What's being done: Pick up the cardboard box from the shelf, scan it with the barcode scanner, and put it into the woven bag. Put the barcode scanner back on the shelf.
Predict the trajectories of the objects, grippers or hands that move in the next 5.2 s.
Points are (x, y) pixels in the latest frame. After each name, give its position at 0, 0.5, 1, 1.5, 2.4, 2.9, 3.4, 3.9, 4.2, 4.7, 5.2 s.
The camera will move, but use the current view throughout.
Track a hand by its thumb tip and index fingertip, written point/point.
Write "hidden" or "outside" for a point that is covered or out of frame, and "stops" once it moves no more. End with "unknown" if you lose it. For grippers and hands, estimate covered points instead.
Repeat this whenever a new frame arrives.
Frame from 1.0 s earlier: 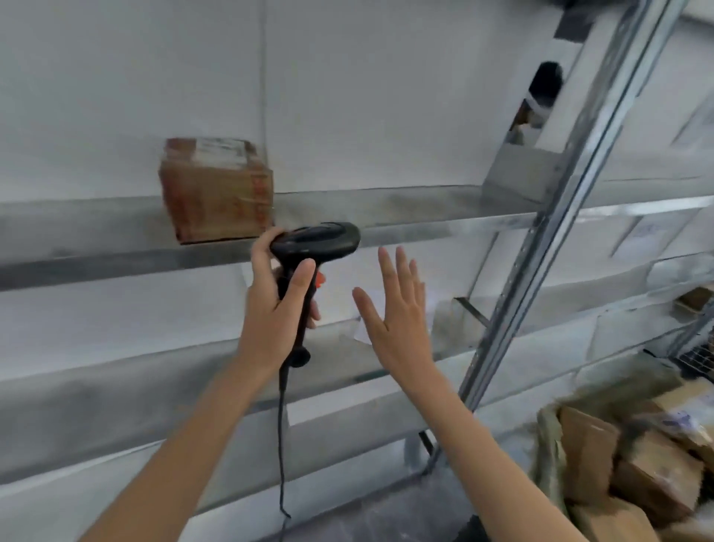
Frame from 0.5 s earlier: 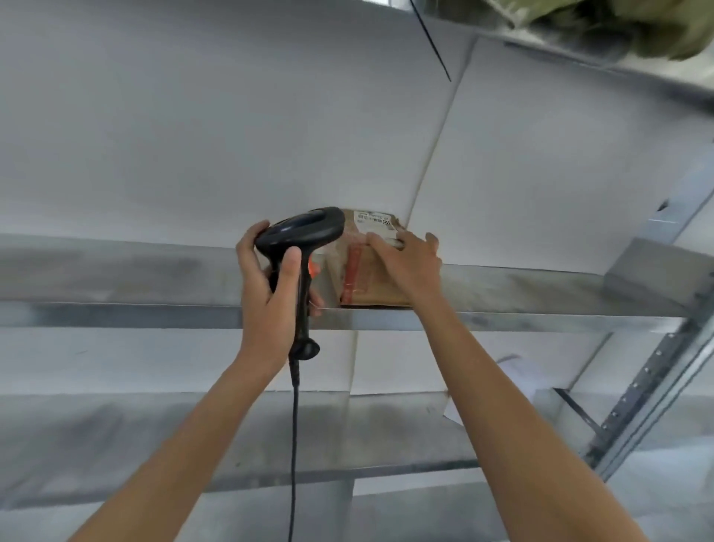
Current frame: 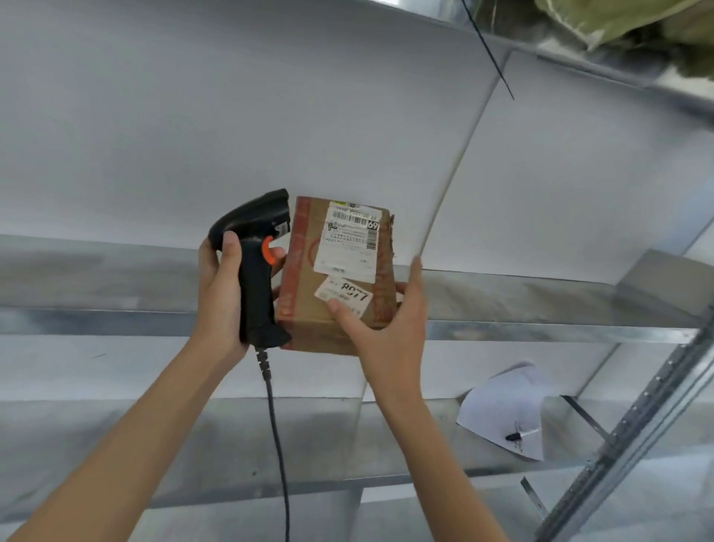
cardboard box with red tape: (337, 276) (294, 383) (366, 479) (370, 493) (358, 494) (373, 508) outside outside outside outside hidden
black corded barcode scanner: (254, 263) (192, 387) (235, 490) (268, 525) (243, 530) (268, 519) (502, 524) outside outside outside outside
left hand: (232, 233)/(241, 226) (166, 360)/(230, 365) (230, 464)/(221, 435) (271, 506)/(261, 462) (251, 509)/(240, 464) (279, 502)/(268, 460) (513, 516)/(506, 473) outside outside outside (527, 531)/(496, 504)
right hand: (328, 299)/(405, 253) (338, 384)/(377, 328) (359, 483)/(401, 420) (369, 499)/(412, 443) (364, 506)/(404, 449) (379, 522)/(420, 466) outside outside outside outside outside

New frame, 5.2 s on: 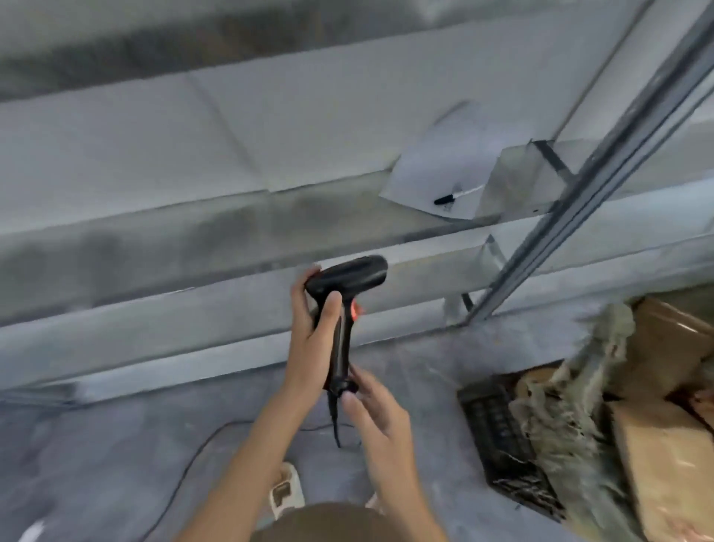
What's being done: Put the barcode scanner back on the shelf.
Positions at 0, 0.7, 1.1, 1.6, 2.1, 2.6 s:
black corded barcode scanner: (341, 313) (59, 453) (55, 438) (100, 376) (148, 347) (159, 320)
left hand: (338, 292)/(325, 270) (58, 454)/(34, 415) (48, 443)/(35, 415) (94, 385)/(87, 364) (143, 353)/(139, 337) (155, 326)/(146, 313)
right hand: (342, 395)/(344, 369) (55, 530)/(67, 485) (49, 501)/(62, 463) (96, 418)/(99, 394) (145, 379)/(153, 360) (161, 348)/(160, 338)

